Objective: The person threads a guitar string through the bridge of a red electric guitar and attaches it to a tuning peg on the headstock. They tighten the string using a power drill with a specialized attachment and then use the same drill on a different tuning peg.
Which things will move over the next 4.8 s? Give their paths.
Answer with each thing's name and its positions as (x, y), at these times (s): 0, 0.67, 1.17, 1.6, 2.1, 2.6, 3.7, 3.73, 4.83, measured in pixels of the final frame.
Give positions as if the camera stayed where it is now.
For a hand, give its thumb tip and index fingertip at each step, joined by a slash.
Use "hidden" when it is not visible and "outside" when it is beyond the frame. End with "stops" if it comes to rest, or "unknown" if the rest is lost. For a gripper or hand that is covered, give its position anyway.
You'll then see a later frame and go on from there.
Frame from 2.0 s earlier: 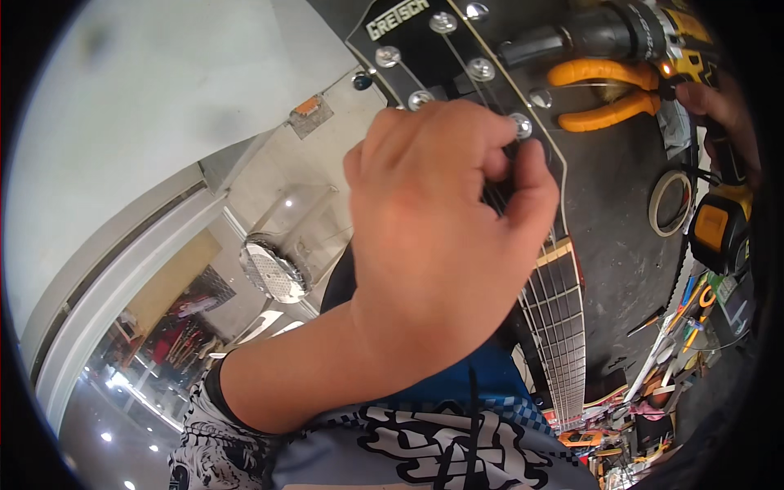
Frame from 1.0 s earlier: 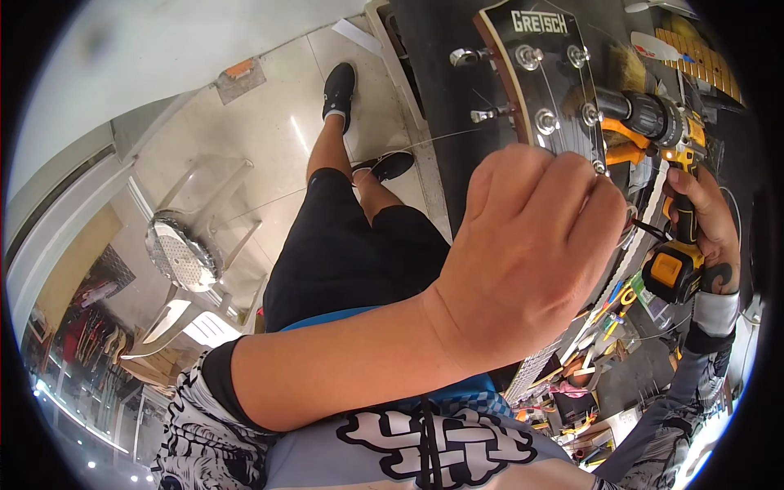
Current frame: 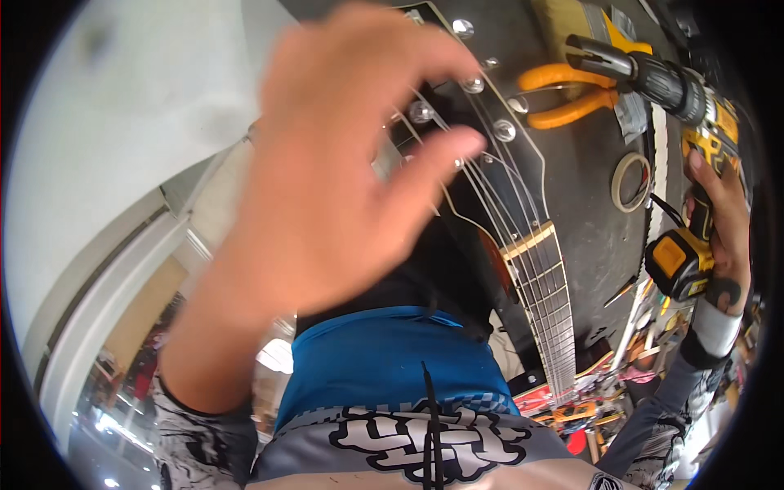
yellow and black cordless drill: (708, 129) (617, 316) (610, 322) (610, 324) (610, 325) (604, 318) (666, 310) (667, 314) (644, 329)
left hand: (448, 141)/(458, 66) (486, 94)/(498, 95) (501, 64)/(487, 71) (494, 83)/(478, 95) (489, 101)/(475, 108) (470, 62)/(513, 67) (441, 190)/(487, 128) (442, 199)/(493, 126) (459, 251)/(543, 252)
right hand: (690, 149)/(690, 154) (658, 314)/(653, 300) (653, 317)/(646, 315) (658, 320)/(648, 312) (658, 319)/(649, 305) (649, 321)/(643, 310) (628, 283)/(642, 271) (624, 283)/(639, 270) (609, 283)/(620, 280)

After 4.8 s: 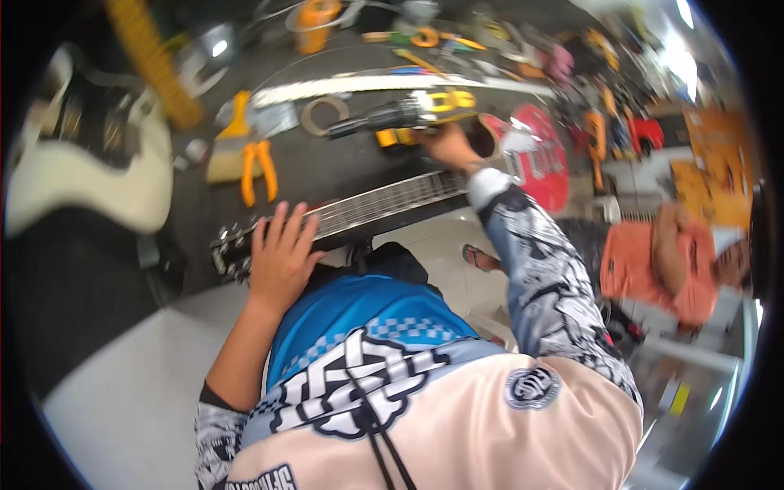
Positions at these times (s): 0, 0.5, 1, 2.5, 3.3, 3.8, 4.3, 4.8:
thin metal guitar string: hidden hidden hidden hidden (377, 43) (358, 45) (339, 91) (373, 147)
left hand: (319, 256)/(319, 217) (334, 243)/(328, 204) (363, 235)/(347, 198) (348, 241)/(327, 205) (347, 252)/(327, 216) (347, 289)/(315, 267) (237, 224)/(222, 214) (208, 200)/(203, 202)
right hand: (410, 128)/(418, 112) (500, 153)/(506, 134) (524, 179)/(529, 160) (517, 182)/(529, 154) (475, 88)/(474, 85) (392, 69)/(390, 64) (466, 105)/(459, 101) (530, 172)/(526, 166)

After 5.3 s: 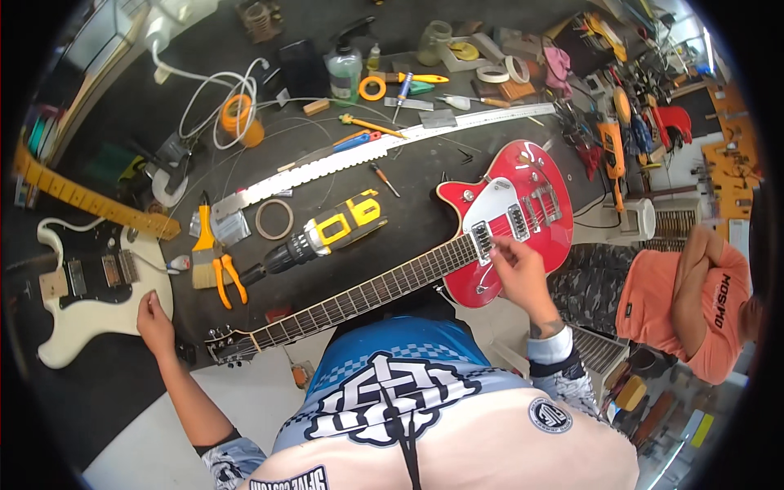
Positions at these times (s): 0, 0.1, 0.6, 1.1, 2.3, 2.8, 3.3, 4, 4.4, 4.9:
thin metal guitar string: (318, 190) (322, 180) (299, 149) (287, 136) (251, 156) (246, 153) (536, 272) (434, 292) (442, 250) (445, 245)
left hand: (152, 293)/(151, 292) (152, 298)/(151, 298) (175, 308)/(177, 308) (179, 314)/(179, 311) (196, 311)/(188, 306) (186, 253)/(159, 231) (116, 221)/(136, 185) (177, 349)/(178, 349) (197, 337)/(196, 337) (206, 327)/(206, 335)
right hand: (492, 250)/(491, 236) (504, 229)/(503, 215) (485, 210)/(483, 199) (473, 193)/(470, 182) (314, 130)/(316, 129) (404, 80)/(402, 69) unknown

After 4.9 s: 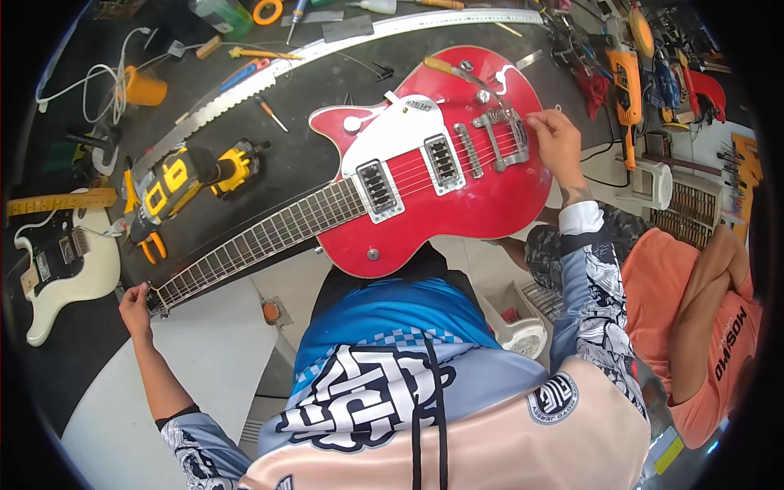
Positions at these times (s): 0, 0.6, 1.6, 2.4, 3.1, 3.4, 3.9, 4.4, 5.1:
thin metal guitar string: (337, 190) (344, 193) (322, 208) (342, 262) (294, 378) (307, 393) (334, 416) (393, 412) (432, 425)
left hand: (143, 282)/(145, 288) (148, 289)/(149, 293) (153, 300)/(153, 302) (161, 357)/(165, 359) (299, 380)/(299, 360) (300, 390)/(306, 383) (325, 417)/(328, 408) (384, 422)/(384, 411) (422, 431)/(420, 424)
right hand: (533, 115)/(531, 112) (532, 115)/(532, 111) (537, 111)/(538, 108) (592, 135)/(591, 127) (311, 389)/(297, 385) (313, 405)/(309, 392) (340, 422)/(333, 407) (399, 413)/(396, 401) (436, 428)/(429, 418)

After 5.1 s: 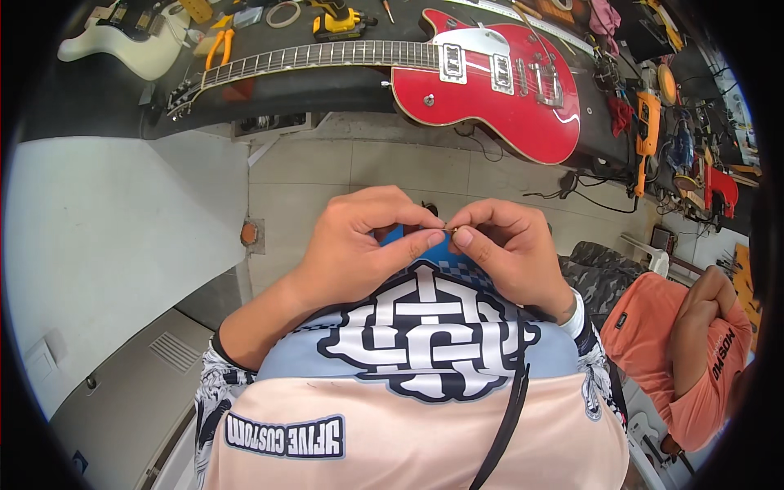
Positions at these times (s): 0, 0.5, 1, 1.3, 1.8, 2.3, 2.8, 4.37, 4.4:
thin metal guitar string: (448, 229) (441, 244) (438, 258) (433, 263) (422, 281) (407, 275) (438, 189) (576, 119) (576, 119)
left hand: (431, 240)/(435, 219) (426, 253)/(431, 237) (421, 264)/(423, 249) (418, 270)/(417, 254) (413, 281)/(409, 268) (402, 274)/(401, 258) (428, 191)/(429, 188) (543, 94)/(543, 87) (543, 94)/(543, 87)
right hand: (455, 231)/(445, 225) (446, 247)/(448, 237) (442, 265)/(443, 256) (437, 272)/(437, 263) (430, 284)/(426, 274) (418, 279)/(414, 268) (446, 195)/(453, 180) (557, 101)/(559, 96) (556, 100)/(559, 95)

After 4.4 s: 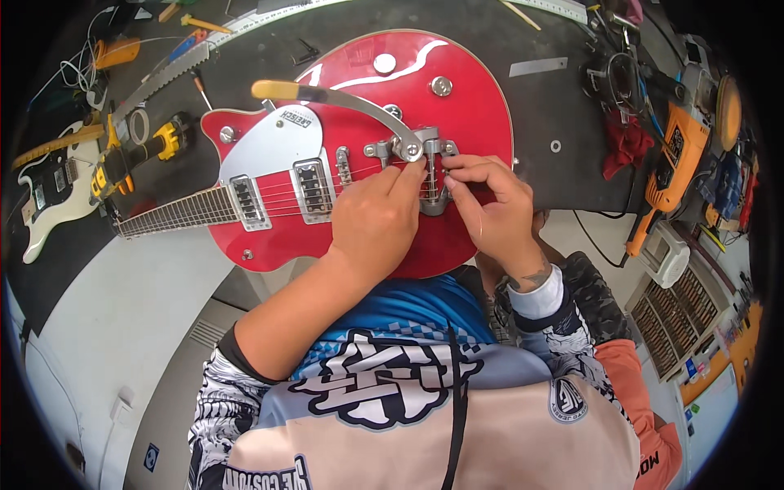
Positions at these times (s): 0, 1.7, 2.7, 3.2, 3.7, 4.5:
thin metal guitar string: (480, 220) (484, 208) (492, 219) (498, 211) (501, 212) (487, 226)
left hand: (419, 178)/(421, 162) (413, 180)/(428, 160) (355, 173)/(352, 154) (376, 164)/(373, 152) (373, 171)/(370, 156) (453, 205)/(458, 199)
right hand: (453, 178)/(456, 170) (455, 171)/(450, 165) (452, 171)/(458, 167) (452, 162)/(456, 159) (458, 159)/(463, 158) (450, 206)/(451, 190)

